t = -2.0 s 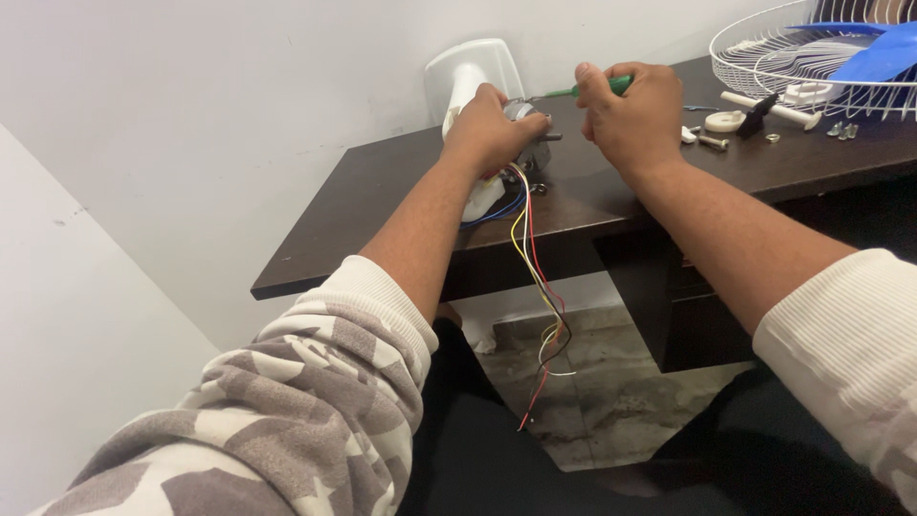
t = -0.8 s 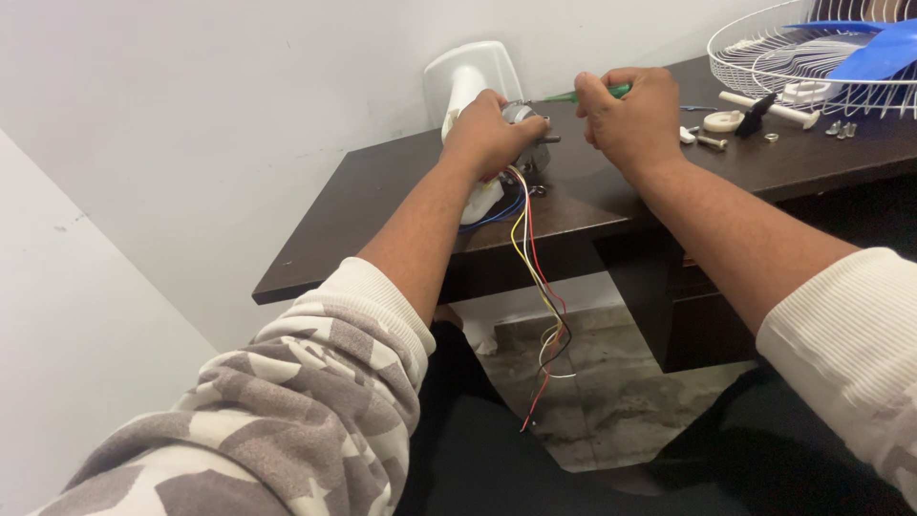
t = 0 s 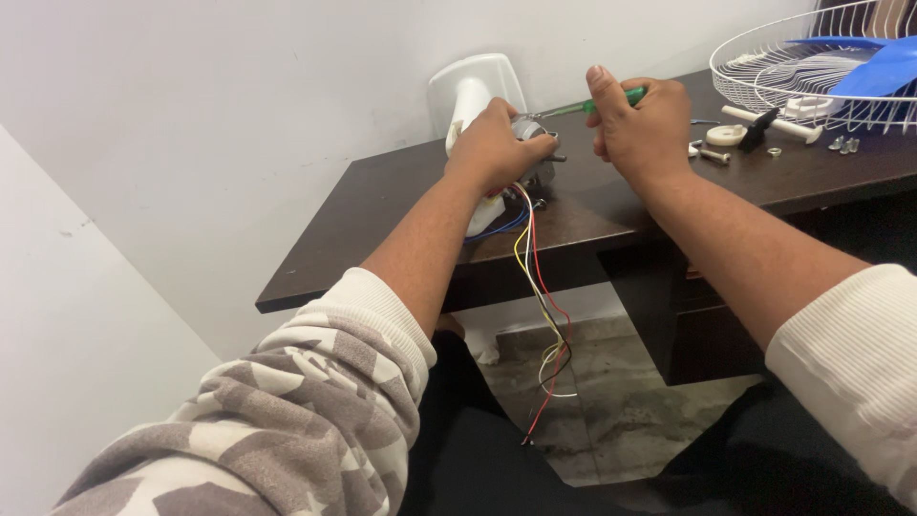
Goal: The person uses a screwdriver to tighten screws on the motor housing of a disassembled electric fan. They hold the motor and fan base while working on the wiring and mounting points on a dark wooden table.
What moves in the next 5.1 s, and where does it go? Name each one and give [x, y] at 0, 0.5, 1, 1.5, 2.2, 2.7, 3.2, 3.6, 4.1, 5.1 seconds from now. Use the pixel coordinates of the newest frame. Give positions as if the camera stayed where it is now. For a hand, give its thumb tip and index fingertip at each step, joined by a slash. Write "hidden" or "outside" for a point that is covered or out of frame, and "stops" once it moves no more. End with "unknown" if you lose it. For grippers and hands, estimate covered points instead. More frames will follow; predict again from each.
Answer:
green-handled screwdriver: [590, 105] [592, 106] [586, 105] [585, 110] [585, 110] [585, 112] [580, 116] [578, 126] [604, 114] [593, 159]
fan motor with white stand and wires: [516, 155] [516, 154] [516, 157] [517, 158] [516, 159] [516, 161] [514, 159] [509, 158] [499, 169] [497, 171]
left hand: [553, 144]/[507, 119] [552, 145]/[508, 120] [552, 145]/[507, 120] [553, 147]/[508, 122] [552, 149]/[509, 126] [553, 149]/[509, 125] [551, 146]/[507, 123] [540, 153]/[501, 126] [528, 164]/[491, 129] [527, 154]/[486, 176]
right hand: [591, 68]/[596, 125] [594, 67]/[596, 122] [592, 75]/[592, 126] [595, 82]/[592, 126] [598, 83]/[593, 128] [597, 83]/[593, 130] [583, 93]/[586, 131] [560, 116]/[571, 133] [599, 99]/[596, 116] [562, 137]/[555, 151]

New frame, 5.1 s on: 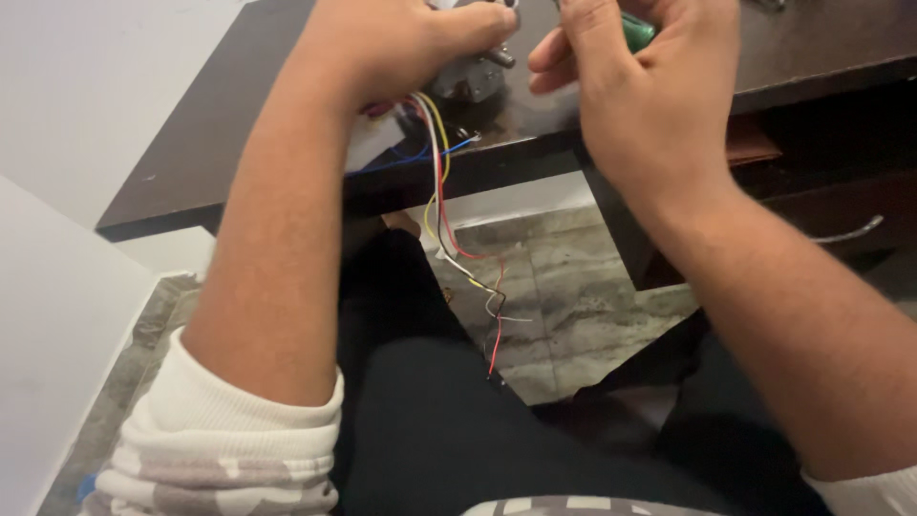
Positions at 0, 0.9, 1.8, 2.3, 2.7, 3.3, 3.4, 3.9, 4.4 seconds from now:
green-handled screwdriver: [619, 24] [593, 28] [605, 2] [608, 12] [609, 16] outside outside outside outside
fan motor with white stand and wires: [451, 50] [460, 60] [467, 55] [476, 65] [479, 64] stops
left hand: [501, 19]/[436, 58] outside outside outside outside/[499, 2] outside/[507, 6] outside/[506, 2] outside outside
right hand: outside/[550, 7] [601, 13]/[568, 17] outside/[590, 20] outside/[594, 36] outside/[597, 39] outside/[581, 24] outside/[581, 23] outside/[595, 6] outside

